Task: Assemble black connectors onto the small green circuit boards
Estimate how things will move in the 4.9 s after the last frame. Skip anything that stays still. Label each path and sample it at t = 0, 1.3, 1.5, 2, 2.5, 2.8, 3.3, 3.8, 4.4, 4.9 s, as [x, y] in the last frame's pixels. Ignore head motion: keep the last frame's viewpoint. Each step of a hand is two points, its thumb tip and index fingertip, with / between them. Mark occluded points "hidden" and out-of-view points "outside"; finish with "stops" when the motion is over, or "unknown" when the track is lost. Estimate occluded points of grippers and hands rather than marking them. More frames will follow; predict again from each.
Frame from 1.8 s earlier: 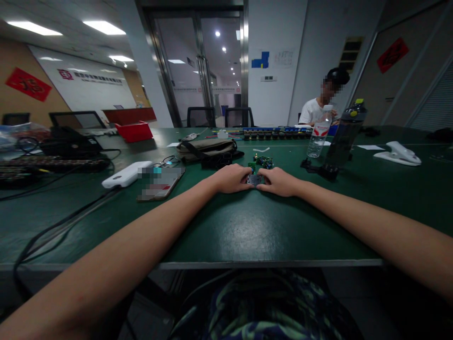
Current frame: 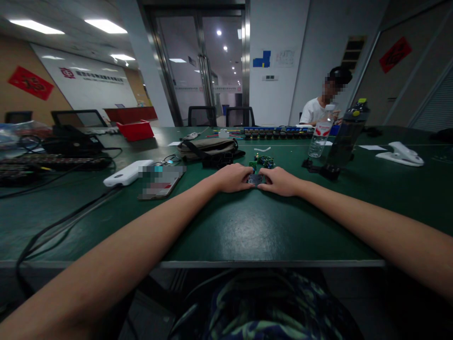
black plastic connector housing: [256, 178] [256, 179] [256, 180] [256, 178] [256, 178] [256, 176] [256, 175] [256, 175] [250, 175] [245, 175]
left hand: [252, 187]/[248, 182] [253, 187]/[248, 182] [253, 187]/[248, 182] [255, 186]/[247, 182] [255, 180]/[248, 183] [253, 185]/[250, 179] [253, 181]/[253, 174] [255, 183]/[250, 178] [250, 180]/[253, 162] [248, 180]/[252, 171]
right hand: [258, 188]/[259, 183] [259, 188]/[258, 183] [258, 188]/[258, 182] [256, 187]/[257, 181] [258, 180]/[259, 186] [257, 181]/[263, 188] [257, 181]/[267, 190] [256, 184]/[252, 172] [264, 181]/[263, 179] [270, 179]/[269, 176]

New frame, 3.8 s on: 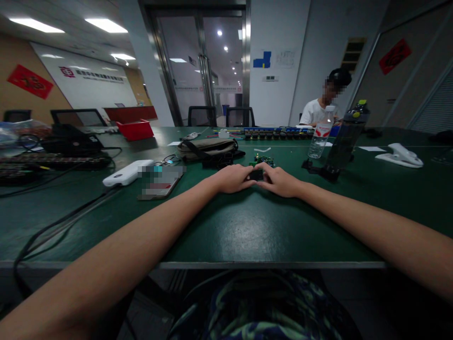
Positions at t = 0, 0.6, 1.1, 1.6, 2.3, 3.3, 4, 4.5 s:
black plastic connector housing: [256, 175] [250, 175] [245, 175] [247, 175] [247, 172] [248, 176] stops
small green circuit board with blue component: [253, 171] [253, 171] [253, 175] [260, 177] stops
left hand: [254, 183]/[250, 179] [249, 181]/[252, 162] [248, 180]/[251, 172] [247, 182]/[250, 168] [246, 177]/[247, 166] [249, 184]/[251, 174] stops
right hand: [255, 185]/[252, 172] [264, 181]/[263, 179] [270, 179]/[269, 177] [273, 175]/[265, 172] [263, 180]/[258, 173] stops

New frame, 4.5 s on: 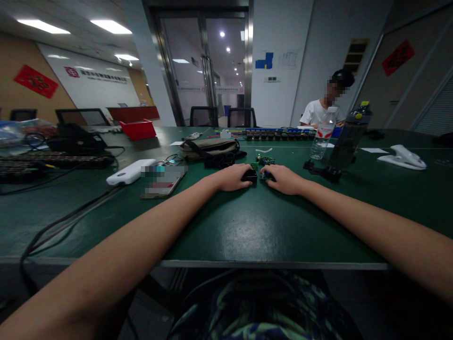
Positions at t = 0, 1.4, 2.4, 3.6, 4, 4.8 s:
small green circuit board with blue component: [265, 176] [265, 176] [266, 175] [262, 173] [261, 172] [255, 169]
left hand: [251, 185]/[252, 175] [251, 185]/[253, 175] [249, 179]/[249, 168] [246, 179]/[244, 170] [254, 182]/[257, 165] [257, 176]/[250, 171]
right hand: [266, 182]/[259, 175] [266, 182]/[259, 175] [265, 182]/[259, 175] [265, 179]/[258, 169] [264, 177]/[256, 165] [272, 181]/[270, 175]

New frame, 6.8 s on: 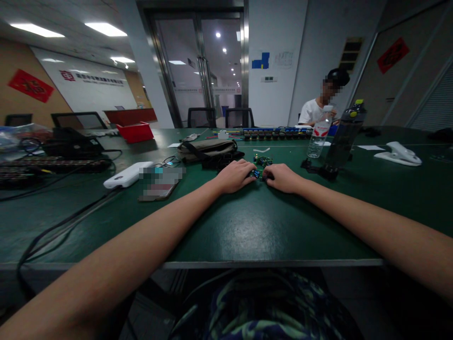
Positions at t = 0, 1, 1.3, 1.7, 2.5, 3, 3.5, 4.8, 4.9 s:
black plastic connector housing: [268, 175] [264, 174] [266, 174] [264, 170] [258, 168] [257, 170] [256, 172] [237, 172] [237, 172]
left hand: [255, 179]/[255, 173] [252, 181]/[251, 172] [252, 181]/[252, 171] [252, 179]/[253, 172] [253, 170]/[251, 172] stops
right hand: [267, 181]/[263, 179] [265, 178]/[259, 175] [270, 173]/[260, 172] [267, 175]/[258, 173] [264, 173]/[256, 166] [264, 172]/[256, 166] [264, 173]/[256, 169] [264, 174]/[258, 176] [264, 174]/[258, 176]

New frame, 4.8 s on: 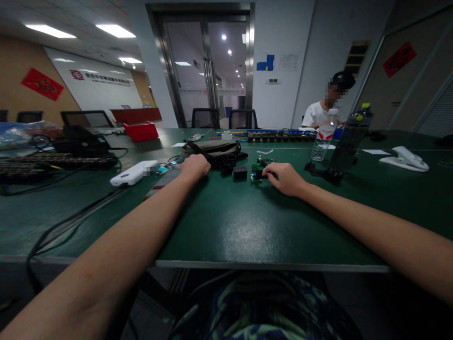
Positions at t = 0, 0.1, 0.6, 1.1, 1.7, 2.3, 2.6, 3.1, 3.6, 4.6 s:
black plastic connector housing: [240, 174] [240, 174] [240, 174] [240, 174] [243, 172] [244, 168] [245, 170] [252, 174] [249, 176] [251, 178]
small green circuit board with blue component: [256, 176] [256, 176] [256, 176] [256, 176] [256, 176] [258, 180] [259, 177] [264, 185] [266, 190] [258, 179]
right hand: [268, 175]/[262, 177] [268, 175]/[261, 177] [272, 171]/[268, 173] [273, 177]/[271, 180] [271, 181]/[270, 181] [262, 184]/[255, 177] [263, 179]/[257, 176] [263, 175]/[258, 178] [264, 181]/[260, 183] [259, 186]/[251, 176]

